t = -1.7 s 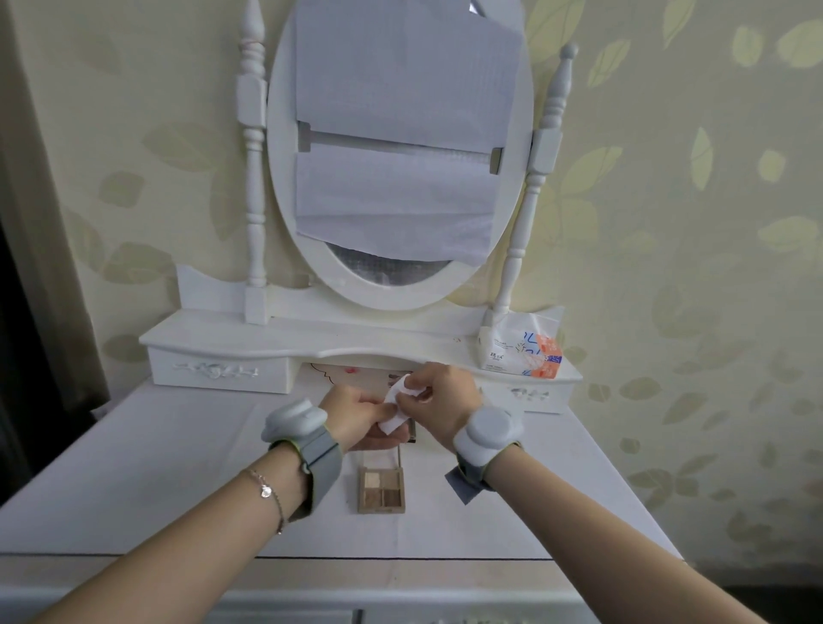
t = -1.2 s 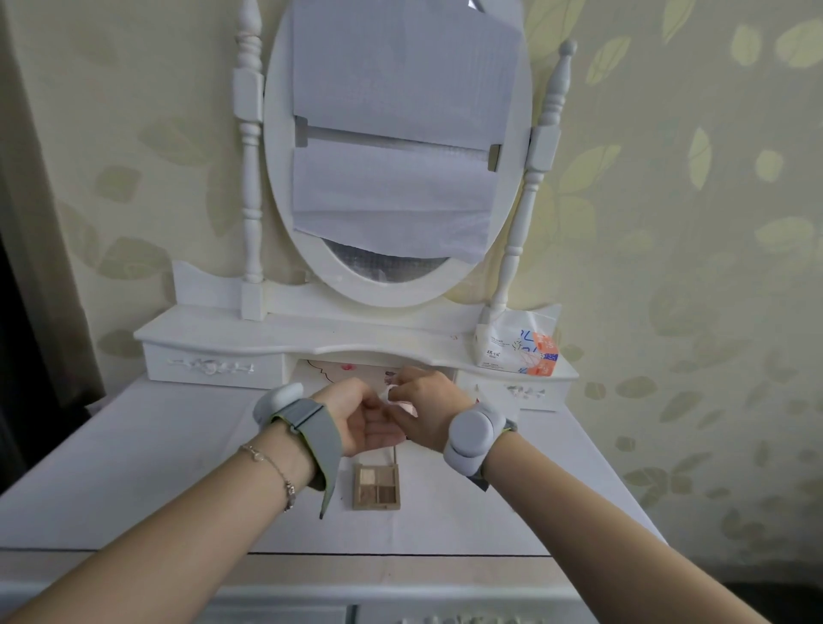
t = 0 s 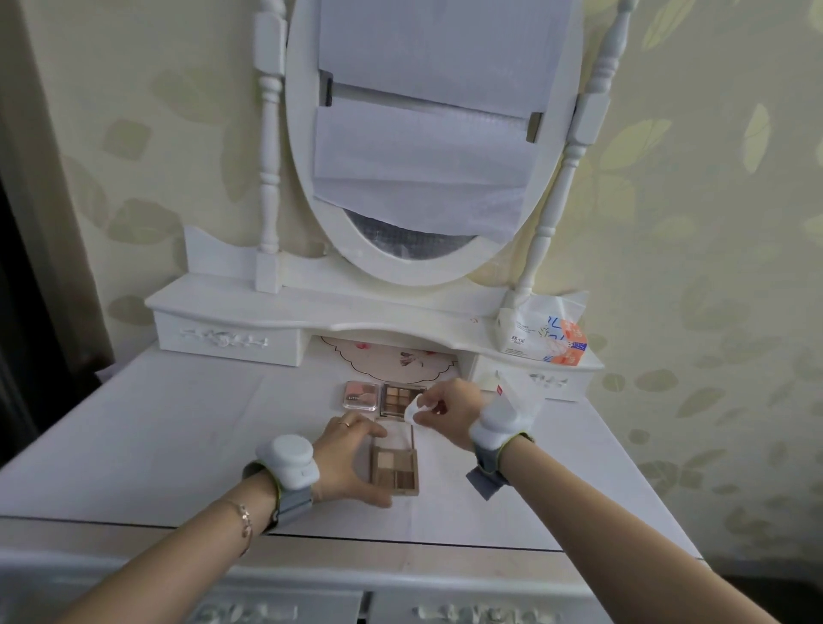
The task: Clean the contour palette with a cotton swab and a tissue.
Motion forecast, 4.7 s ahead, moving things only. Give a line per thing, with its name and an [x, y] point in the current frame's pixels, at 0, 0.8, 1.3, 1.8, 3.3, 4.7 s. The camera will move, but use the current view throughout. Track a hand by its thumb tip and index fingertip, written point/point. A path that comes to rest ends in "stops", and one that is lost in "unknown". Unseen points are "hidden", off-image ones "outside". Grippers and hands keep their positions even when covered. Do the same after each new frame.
folded white tissue: [415, 410] [385, 429] [405, 425] [407, 433] [384, 427] [381, 432]
left hand: [394, 506]/[392, 433] [388, 491]/[387, 442] [390, 489]/[387, 441] [389, 490]/[385, 441] [388, 495]/[380, 448] [387, 495]/[375, 447]
right hand: [417, 409]/[417, 401] [391, 416]/[389, 417] [415, 415]/[405, 415] [408, 436]/[399, 438] [387, 428]/[382, 426] [382, 435]/[373, 430]

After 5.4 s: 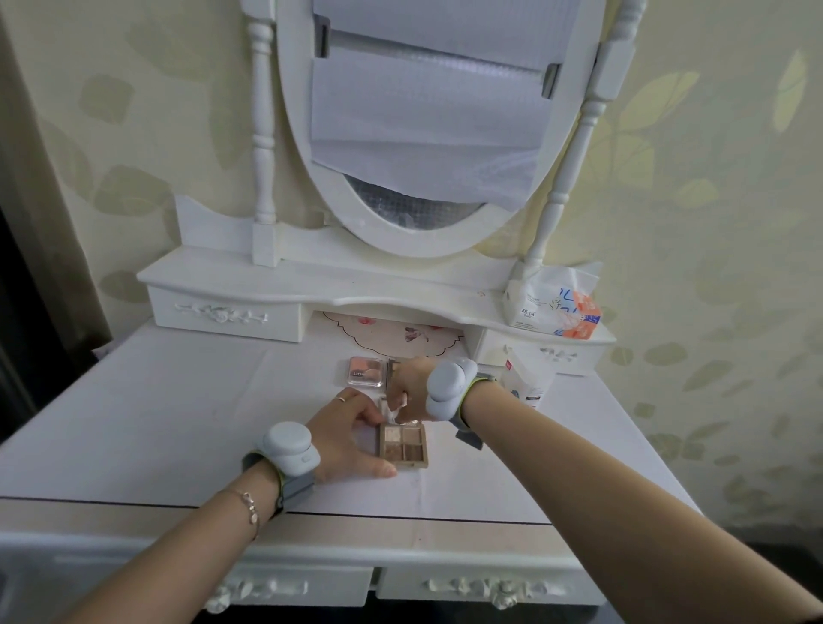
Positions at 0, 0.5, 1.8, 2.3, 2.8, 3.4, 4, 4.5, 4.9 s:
folded white tissue: [391, 409] [384, 396] [390, 409] [415, 401] [426, 417] [429, 441] [410, 414] [393, 413] [404, 412]
right hand: [396, 411]/[386, 408] [387, 394]/[384, 384] [392, 410]/[383, 407] [420, 399]/[413, 392] [430, 417]/[427, 408] [435, 438]/[430, 429] [412, 408]/[403, 398] [404, 404]/[392, 403] [411, 405]/[400, 404]

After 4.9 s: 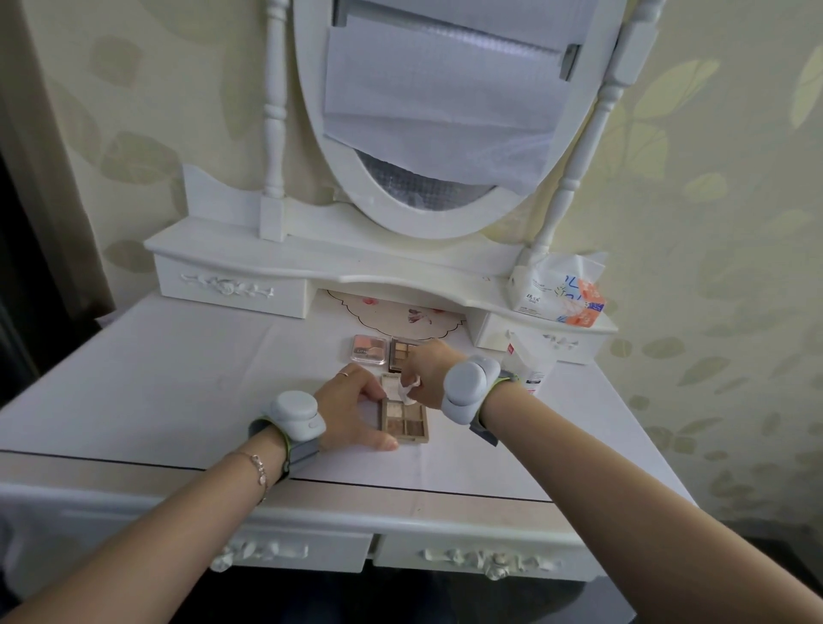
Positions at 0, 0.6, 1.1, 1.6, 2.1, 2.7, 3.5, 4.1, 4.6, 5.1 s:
folded white tissue: [405, 390] [401, 413] [408, 428] [394, 429] [401, 436] [445, 444] [390, 399] [399, 418] [406, 406] [407, 409]
left hand: [398, 443]/[383, 397] [399, 445]/[387, 400] [397, 435]/[392, 395] [387, 439]/[400, 400] [393, 442]/[393, 397] [385, 432]/[389, 401] [400, 444]/[392, 395] [401, 446]/[396, 408] [395, 442]/[394, 400] [394, 442]/[395, 401]
right hand: [413, 383]/[401, 382] [408, 407]/[400, 397] [416, 418]/[403, 414] [400, 420]/[385, 418] [411, 422]/[398, 427] [453, 431]/[435, 433] [400, 395]/[391, 392] [406, 406]/[393, 403] [417, 402]/[404, 403] [417, 406]/[400, 402]

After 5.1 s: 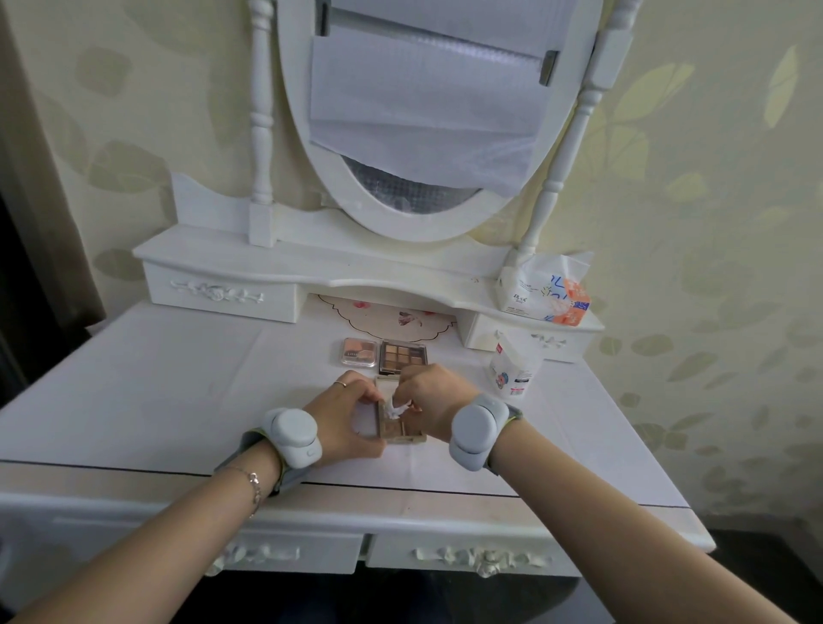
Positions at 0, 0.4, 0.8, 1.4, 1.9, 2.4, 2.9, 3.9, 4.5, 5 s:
folded white tissue: [396, 409] [420, 409] [421, 411] [436, 428] [442, 401] [483, 389] [473, 405] [487, 417] stops
right hand: [406, 407]/[389, 403] [431, 403]/[419, 407] [435, 404]/[422, 407] [445, 423]/[433, 424] [442, 400]/[440, 386] [483, 405]/[489, 382] [464, 413]/[478, 393] [459, 370]/[456, 380] [417, 374]/[417, 391] [428, 370]/[414, 372]

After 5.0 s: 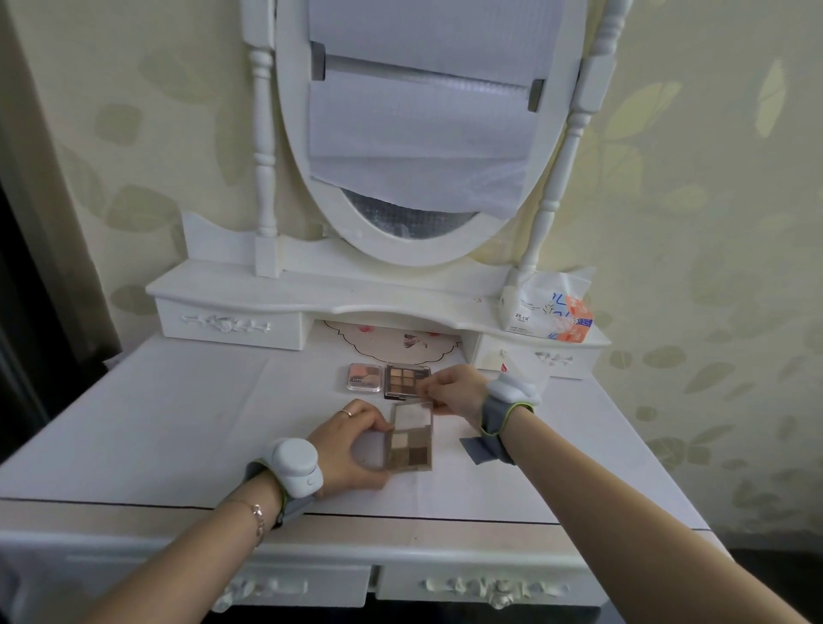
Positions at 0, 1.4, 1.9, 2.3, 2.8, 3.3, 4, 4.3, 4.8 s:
brown contour palette: [409, 445] [405, 444] [408, 446] [408, 445] [406, 448] [392, 448] [406, 453] [406, 449] [404, 447]
folded white tissue: [494, 440] [494, 440] [494, 440] [480, 419] [408, 431] [395, 451] [396, 448] [405, 432] [417, 452]
left hand: [389, 478]/[392, 433] [401, 472]/[399, 417] [399, 467]/[398, 420] [399, 468]/[398, 421] [397, 468]/[393, 401] stops
right hand: [433, 393]/[419, 396] [414, 458]/[413, 448] [475, 427]/[478, 411] [473, 429]/[475, 415] [401, 418]/[405, 411] [389, 444]/[389, 432] [401, 440]/[391, 431] [409, 428]/[401, 419] [421, 448]/[416, 440]

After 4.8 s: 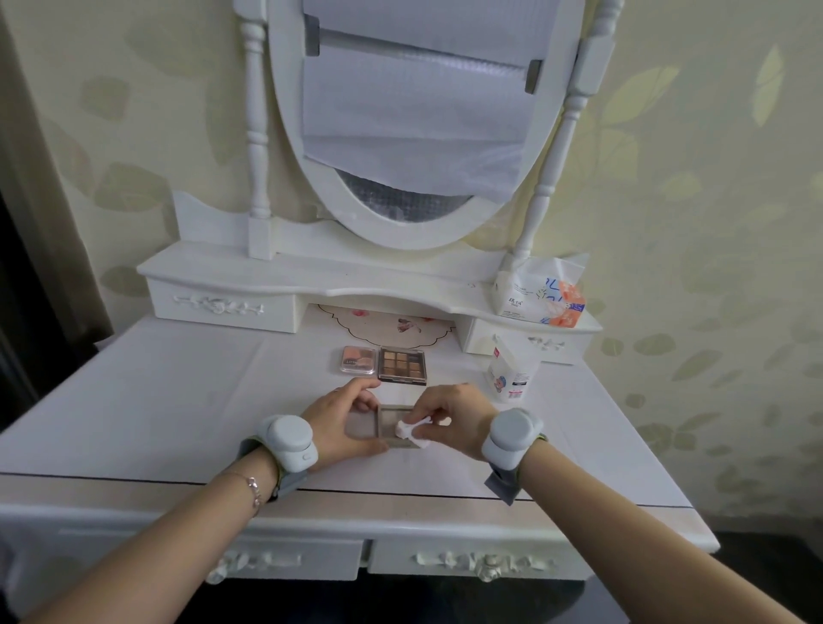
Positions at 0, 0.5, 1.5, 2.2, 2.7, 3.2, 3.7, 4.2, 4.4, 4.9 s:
brown contour palette: [397, 426] [400, 426] [399, 399] [385, 360] [396, 345] [400, 360] [385, 348] [382, 348] [378, 346] [391, 339]
folded white tissue: [410, 431] [408, 408] [421, 376] [421, 361] [429, 334] [414, 320] [429, 353] [415, 339] [405, 370] [420, 345]
left hand: [392, 446]/[385, 382] [391, 446]/[386, 384] [394, 420]/[384, 372] [376, 377]/[367, 343] [408, 369]/[373, 337] [413, 360]/[403, 347] [401, 351]/[385, 340] [398, 350]/[383, 334] [396, 342]/[378, 332] [402, 336]/[392, 313]
right hand: [414, 428]/[409, 420] [416, 406]/[409, 399] [423, 381]/[423, 372] [417, 366]/[415, 359] [423, 342]/[425, 331] [410, 324]/[411, 320] [424, 362]/[439, 365] [410, 346]/[418, 351] [402, 379]/[406, 383] [410, 358]/[406, 362]

